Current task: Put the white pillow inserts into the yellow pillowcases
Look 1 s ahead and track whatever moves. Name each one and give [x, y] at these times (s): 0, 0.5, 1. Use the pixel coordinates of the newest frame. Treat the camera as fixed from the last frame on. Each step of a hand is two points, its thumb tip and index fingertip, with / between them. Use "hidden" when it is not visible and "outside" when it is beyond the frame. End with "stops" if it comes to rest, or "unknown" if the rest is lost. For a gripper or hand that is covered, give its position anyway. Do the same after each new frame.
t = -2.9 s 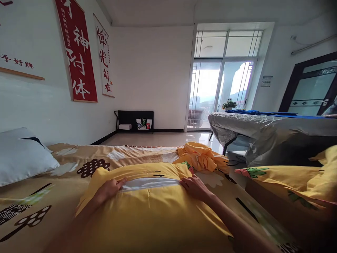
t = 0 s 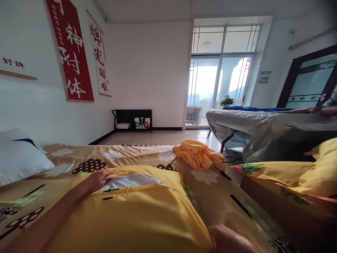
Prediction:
yellow pillowcase: [134, 211] [128, 212] [132, 204]
white pillow insert: [133, 182] [121, 193] [115, 193]
left hand: [113, 176]/[116, 175] [105, 176]/[108, 179] [133, 212]/[139, 208]

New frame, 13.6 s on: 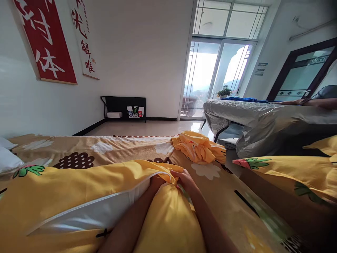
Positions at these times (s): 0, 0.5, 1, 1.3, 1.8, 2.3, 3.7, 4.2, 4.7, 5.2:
yellow pillowcase: [105, 200] [128, 215] [118, 216] [105, 208] [127, 213] [141, 226] [156, 225] [153, 221] [160, 226] [149, 218]
white pillow insert: [97, 212] [135, 208] [107, 248] outside outside outside outside outside outside outside
right hand: [170, 171]/[169, 172] [187, 136]/[187, 141] [198, 124]/[198, 132] [191, 127]/[188, 131] [197, 119]/[196, 127] [230, 112]/[218, 117] [220, 152]/[219, 152] [211, 152]/[203, 142] [227, 134]/[216, 135] [218, 132]/[211, 132]

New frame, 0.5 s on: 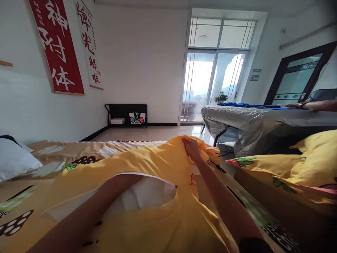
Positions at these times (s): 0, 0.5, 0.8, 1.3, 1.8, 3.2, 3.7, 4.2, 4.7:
yellow pillowcase: [134, 200] [129, 194] [118, 191] [134, 194] [145, 193] [154, 194] [153, 194] [157, 195] [150, 194]
white pillow insert: [140, 195] [122, 213] [144, 226] [135, 224] [156, 229] [161, 231] [161, 230] [167, 238] [158, 234]
left hand: [145, 173]/[141, 175] [105, 180]/[112, 184] [105, 215]/[112, 227] [167, 147]/[160, 156] [206, 131]/[196, 130] [207, 130]/[199, 131] [197, 129]/[195, 132] [207, 130]/[198, 129] [185, 140]/[178, 147]
right hand: [181, 139]/[182, 143] [187, 129]/[188, 135] [184, 132]/[182, 135] [184, 125]/[185, 131] [200, 121]/[197, 124] [200, 148]/[200, 149] [193, 148]/[190, 142] [202, 135]/[198, 136] [200, 135]/[196, 135]

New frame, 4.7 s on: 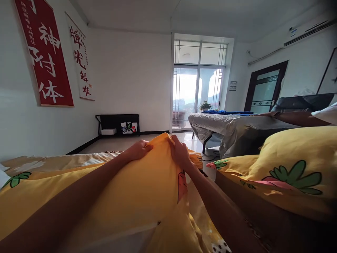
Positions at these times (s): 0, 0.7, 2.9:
yellow pillowcase: [121, 200] [117, 201] [85, 217]
white pillow insert: [124, 238] [111, 239] [98, 181]
left hand: [157, 147]/[151, 154] [147, 165]/[141, 170] [92, 189]/[89, 192]
right hand: [169, 142]/[168, 142] [171, 138]/[169, 143] [161, 203]/[159, 205]

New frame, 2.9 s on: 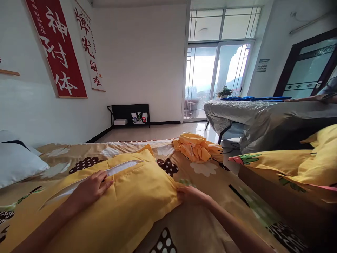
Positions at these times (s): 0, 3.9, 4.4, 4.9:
yellow pillowcase: [108, 204] [98, 203] [97, 210] [93, 212]
white pillow insert: [117, 170] hidden hidden outside
right hand: [179, 195]/[178, 196] [195, 223]/[194, 224] [201, 227]/[200, 228] [200, 226]/[200, 229]

